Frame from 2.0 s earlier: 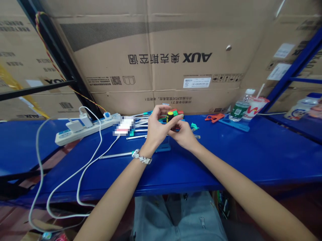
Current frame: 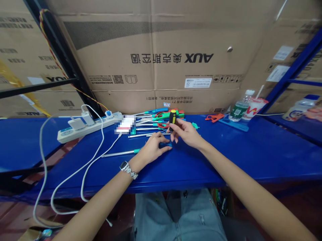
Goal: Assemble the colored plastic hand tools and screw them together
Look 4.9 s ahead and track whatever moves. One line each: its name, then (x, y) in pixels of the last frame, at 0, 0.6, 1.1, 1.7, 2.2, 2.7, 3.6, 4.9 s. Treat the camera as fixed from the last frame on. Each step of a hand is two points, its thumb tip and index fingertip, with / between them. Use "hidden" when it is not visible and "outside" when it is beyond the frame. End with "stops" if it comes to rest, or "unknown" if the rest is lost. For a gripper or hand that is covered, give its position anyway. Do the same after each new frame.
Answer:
black and yellow screwdriver: (172, 123) (171, 123) (171, 124) (172, 125) (182, 123) (179, 142) (182, 147) (182, 147)
assembled blue long-neck lighter: (162, 146) (162, 146) (161, 146) (162, 146) (162, 145) (151, 147) (164, 109) (168, 114)
left hand: (171, 147)/(171, 144) (171, 148)/(171, 143) (171, 148)/(171, 144) (172, 148)/(171, 143) (172, 148)/(171, 142) (145, 154)/(144, 145) (152, 111)/(156, 112) (132, 137)/(134, 137)
right hand: (168, 125)/(168, 126) (164, 130)/(167, 129) (168, 128)/(169, 131) (165, 131)/(168, 132) (173, 123)/(180, 128) (171, 143)/(177, 139) (174, 111)/(173, 107) (168, 129)/(166, 127)

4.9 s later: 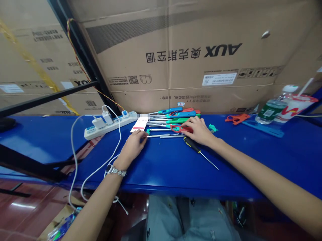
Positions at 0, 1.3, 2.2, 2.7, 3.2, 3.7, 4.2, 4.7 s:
blue lighter shell half: (264, 131) (264, 131) (255, 123) (238, 128) (221, 128) (206, 140) (175, 150) (174, 153)
blue lighter shell half: (263, 128) (263, 128) (258, 121) (241, 125) (224, 126) (211, 136) (176, 148) (172, 138)
orange lighter shell halves: (237, 118) (237, 118) (245, 116) (230, 117) (217, 117) stops
left hand: (147, 136)/(149, 137) (179, 128)/(183, 130) (242, 123)/(237, 116) (218, 119)/(221, 119) (207, 118)/(209, 117) (207, 146)/(210, 131) (175, 153)/(175, 145) (166, 134)/(168, 133)
right hand: (183, 130)/(181, 128) (203, 135)/(200, 135) (255, 128)/(258, 117) (239, 130)/(236, 123) (223, 131)/(220, 123) (209, 145)/(204, 134) (178, 152)/(172, 147) (179, 135)/(174, 132)

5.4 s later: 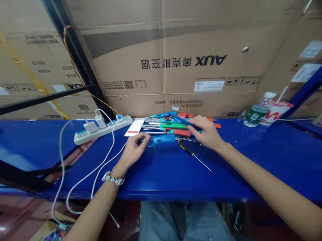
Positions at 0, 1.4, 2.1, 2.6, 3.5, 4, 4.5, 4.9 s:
blue lighter shell half: (163, 140) (163, 140) (163, 140) (163, 140) (175, 154) (172, 154) stops
blue lighter shell half: (180, 119) (174, 122) (174, 122) (174, 122) hidden hidden hidden hidden
metal nozzle tube with wired igniter assembly: hidden (160, 129) (149, 139) (150, 146) (146, 146) (144, 147) (145, 149) (142, 150)
left hand: (150, 136)/(151, 141) (157, 133)/(156, 133) (141, 144)/(141, 143) (143, 151)/(143, 149) (170, 158)/(168, 159) (172, 157)/(168, 158) (171, 159)/(170, 159) (170, 158)/(169, 158)
right hand: (186, 126)/(180, 124) (180, 145)/(181, 140) (171, 139)/(172, 141) (172, 152)/(173, 152) (174, 149)/(174, 149) (172, 153)/(172, 153) (174, 154)/(171, 153) (174, 153)/(169, 151)

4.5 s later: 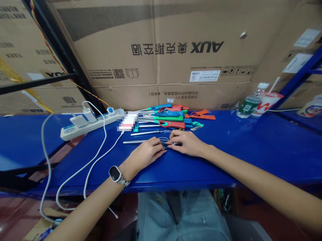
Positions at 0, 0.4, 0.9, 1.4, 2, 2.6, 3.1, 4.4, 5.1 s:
metal nozzle tube with wired igniter assembly: (139, 142) (137, 144) (137, 144) (135, 144) (131, 143) (130, 144) (133, 143) stops
left hand: (166, 151)/(165, 151) (165, 150)/(164, 150) (165, 149)/(165, 149) (162, 148)/(163, 149) (159, 148)/(163, 149) (158, 148)/(161, 149) (162, 147)/(163, 149) (166, 139)/(165, 136) (167, 140)/(165, 140)
right hand: (169, 146)/(166, 145) (169, 145)/(164, 144) (171, 139)/(167, 139) (172, 142)/(170, 142) (165, 144)/(164, 145) (170, 149)/(162, 145) (170, 140)/(164, 135) (169, 138)/(168, 139) (170, 140)/(167, 138)

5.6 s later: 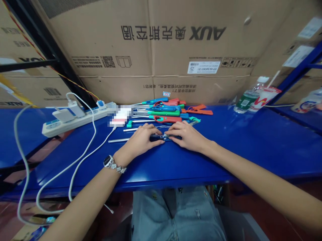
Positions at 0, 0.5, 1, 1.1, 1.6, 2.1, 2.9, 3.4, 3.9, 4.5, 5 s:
metal nozzle tube with wired igniter assembly: (125, 140) (125, 140) (125, 140) (125, 139) (122, 138) (124, 138) (122, 138) (137, 139) (136, 139) (135, 138) (144, 137)
left hand: (164, 142)/(162, 137) (164, 142)/(162, 137) (164, 142)/(162, 136) (163, 143)/(161, 134) (154, 135)/(157, 138) (154, 135)/(155, 138) (146, 140)/(154, 136) (144, 139)/(150, 137) (142, 139)/(150, 137) (142, 140)/(150, 137) (143, 118)/(148, 116)
right hand: (169, 138)/(164, 136) (170, 138)/(163, 137) (168, 145)/(161, 137) (169, 144)/(162, 136) (168, 142)/(165, 136) (161, 135)/(160, 138) (163, 139)/(163, 140) (161, 140)/(162, 140) (162, 140)/(162, 139) (161, 141)/(159, 137) (164, 113)/(161, 110)

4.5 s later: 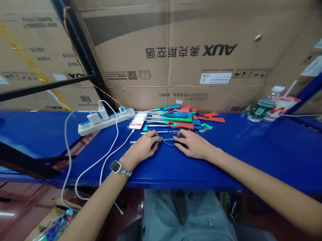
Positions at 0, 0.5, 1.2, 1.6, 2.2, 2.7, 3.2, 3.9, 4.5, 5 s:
blue lighter shell half: hidden (176, 114) (176, 126) (176, 135) (176, 130) (181, 132) hidden hidden hidden hidden
metal nozzle tube with wired igniter assembly: (151, 141) (159, 140) stops
small green plastic trigger: (206, 127) (206, 127) (206, 127) (206, 127) (206, 127) (206, 127) (208, 124) (193, 119) (174, 133) (176, 139)
left hand: (157, 142)/(164, 140) (159, 122)/(163, 121) (172, 128)/(176, 117) (173, 140)/(173, 131) (162, 132)/(165, 130) (171, 126)/(176, 125) (198, 123)/(203, 123) (191, 124)/(192, 119) (171, 131)/(170, 134) (172, 138)/(176, 136)
right hand: (175, 144)/(173, 141) (177, 118)/(174, 116) unknown

